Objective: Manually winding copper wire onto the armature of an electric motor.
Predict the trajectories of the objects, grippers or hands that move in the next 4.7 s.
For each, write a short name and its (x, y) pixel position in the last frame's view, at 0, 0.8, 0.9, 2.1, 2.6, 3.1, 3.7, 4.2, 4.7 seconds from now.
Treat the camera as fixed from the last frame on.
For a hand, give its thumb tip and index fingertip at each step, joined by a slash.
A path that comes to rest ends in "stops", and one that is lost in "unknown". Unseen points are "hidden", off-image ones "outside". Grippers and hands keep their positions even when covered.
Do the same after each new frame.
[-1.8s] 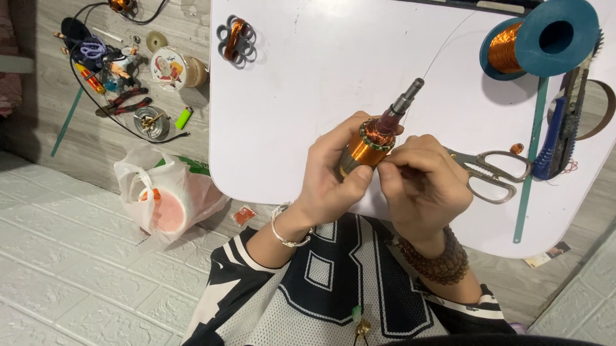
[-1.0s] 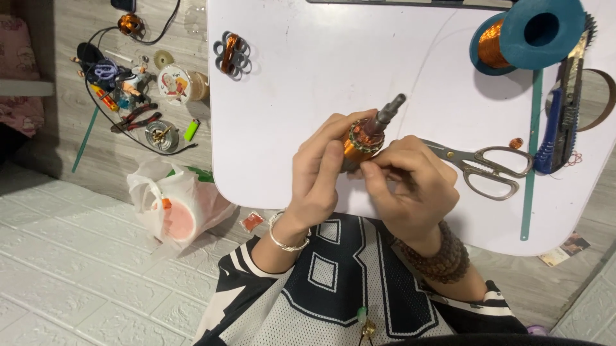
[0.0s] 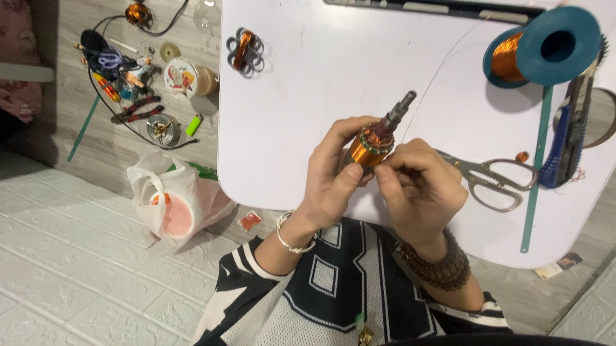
left hand: (365, 167)/(379, 120) (370, 172)/(380, 126) (369, 171)/(381, 127) (373, 167)/(391, 121) (374, 171)/(390, 123) (372, 159)/(391, 122) (362, 150)/(384, 109) (366, 161)/(381, 113) (372, 165)/(381, 116)

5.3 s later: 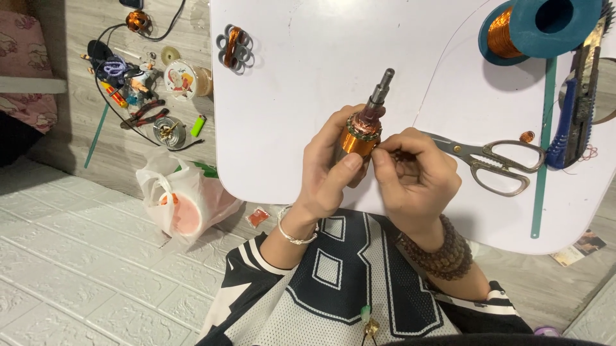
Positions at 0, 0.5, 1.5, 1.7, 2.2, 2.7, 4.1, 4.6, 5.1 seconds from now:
copper-wound motor armature: (363, 134) (370, 124) (365, 130) (366, 131) (366, 133) (362, 125) (337, 130) stops
left hand: (359, 153)/(372, 109) (354, 145)/(375, 101) (358, 154)/(371, 103) (359, 154)/(371, 103) (363, 160)/(373, 106) (357, 152)/(364, 100) (324, 152)/(345, 106) (339, 158)/(344, 110) (338, 150)/(351, 114)
right hand: (377, 144)/(382, 150) (382, 139)/(385, 143) (378, 145)/(383, 151) (379, 145)/(384, 151) (379, 146)/(385, 152) (370, 141)/(375, 148) (345, 142)/(352, 146) (344, 147)/(351, 151) (347, 147)/(352, 151)

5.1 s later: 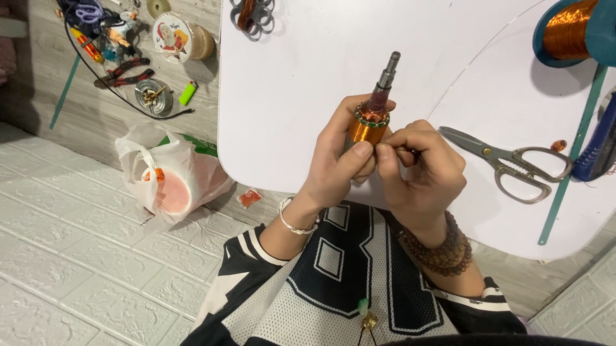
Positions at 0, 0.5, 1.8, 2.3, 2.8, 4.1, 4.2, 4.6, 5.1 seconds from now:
copper-wound motor armature: (371, 122) (374, 121) (376, 121) (378, 121) (383, 119) stops
left hand: (369, 141)/(386, 102) (369, 132)/(392, 97) (371, 144)/(383, 90) (370, 141)/(386, 89) (371, 141)/(387, 84) (375, 138)/(388, 89) stops
right hand: (380, 138)/(383, 144) (386, 135)/(390, 141) (394, 134)/(398, 141) (396, 134)/(399, 141) (395, 134)/(398, 139) (399, 134)/(401, 139) (398, 134)/(400, 138) (399, 136)/(402, 140) (402, 131)/(402, 138)

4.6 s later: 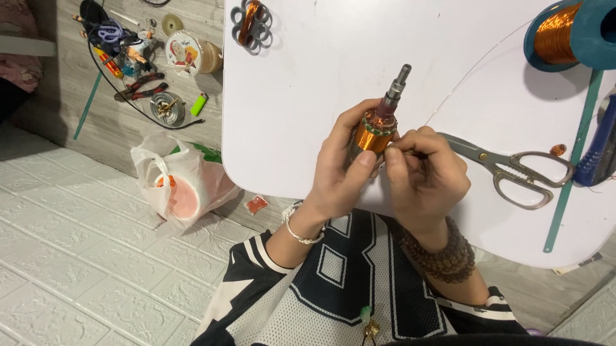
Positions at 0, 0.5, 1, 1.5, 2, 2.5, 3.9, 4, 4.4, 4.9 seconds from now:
copper-wound motor armature: (376, 130) (376, 125) (376, 122) (368, 119) (352, 120) (360, 118) (327, 119) (316, 116) (272, 97) (300, 120)
teal spool of copper wire: (576, 32) (576, 32) (576, 32) (576, 32) (576, 32) (576, 32) (576, 32) (576, 32) (565, 31) (560, 42)
left hand: (373, 149)/(380, 97) (367, 153)/(379, 98) (369, 152)/(380, 93) (355, 128)/(368, 89) (346, 135)/(360, 99) (338, 132)/(355, 93) (325, 131)/(327, 93) (318, 129)/(318, 92) (279, 114)/(276, 81) (299, 134)/(301, 94)
right hand: (391, 141)/(395, 145) (394, 137)/(394, 143) (386, 144)/(393, 143) (374, 131)/(376, 138) (364, 128)/(366, 133) (367, 128)/(370, 134) (382, 132)/(391, 118) (438, 112)/(452, 100) (598, 40)/(588, 44) (357, 139)/(359, 109)

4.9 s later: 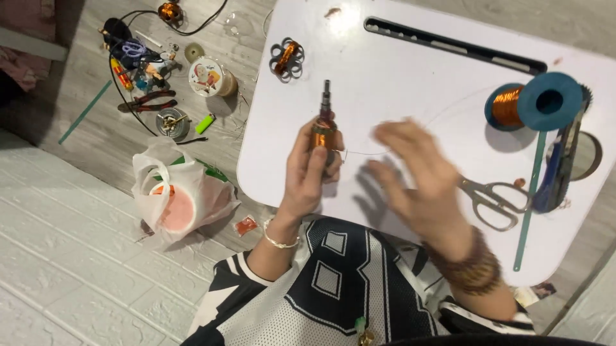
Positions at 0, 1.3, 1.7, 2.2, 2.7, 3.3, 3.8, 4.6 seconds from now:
copper-wound motor armature: (324, 135) (356, 152) (361, 152) (370, 148) (368, 151) (365, 151) (364, 151) (378, 144)
left hand: (324, 146)/(328, 113) (359, 175)/(368, 139) (364, 171)/(374, 132) (362, 157)/(371, 128) (359, 171)/(368, 132) (361, 173)/(367, 131) (370, 175)/(372, 133) (368, 155)/(380, 125)
right hand: (377, 156)/(384, 130) (366, 162)/(368, 166) (371, 161)/(372, 163) (372, 159)/(376, 165) (372, 161)/(378, 168) (374, 162)/(377, 168) (376, 159)/(376, 166) (383, 158)/(385, 162)

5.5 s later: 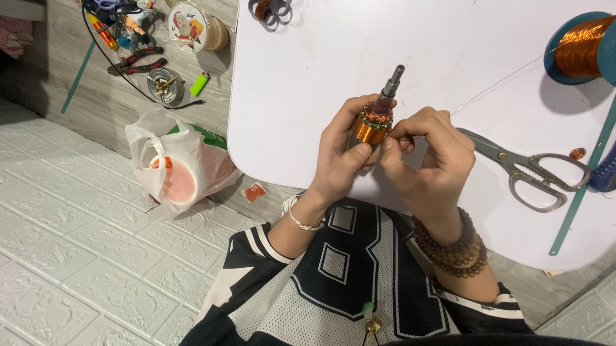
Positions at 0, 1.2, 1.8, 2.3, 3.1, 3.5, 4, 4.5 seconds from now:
copper-wound motor armature: (374, 122) (373, 119) (372, 123) (370, 125) (342, 103) (326, 103) (324, 113) (331, 126)
teal spool of copper wire: (587, 46) (587, 46) (587, 46) (587, 46) (600, 54) (593, 35) (600, 38) (598, 44)
left hand: (374, 149)/(384, 98) (379, 145)/(387, 93) (380, 149)/(398, 101) (381, 149)/(395, 108) (355, 119)/(356, 88) (334, 115)/(330, 83) (327, 128)/(329, 92) (338, 142)/(331, 99)
right hand: (389, 134)/(388, 140) (387, 129)/(387, 136) (388, 132)/(387, 137) (383, 134)/(383, 140) (575, 73)/outside (591, 67)/(606, 37) (604, 70)/outside (349, 139)/(344, 132)

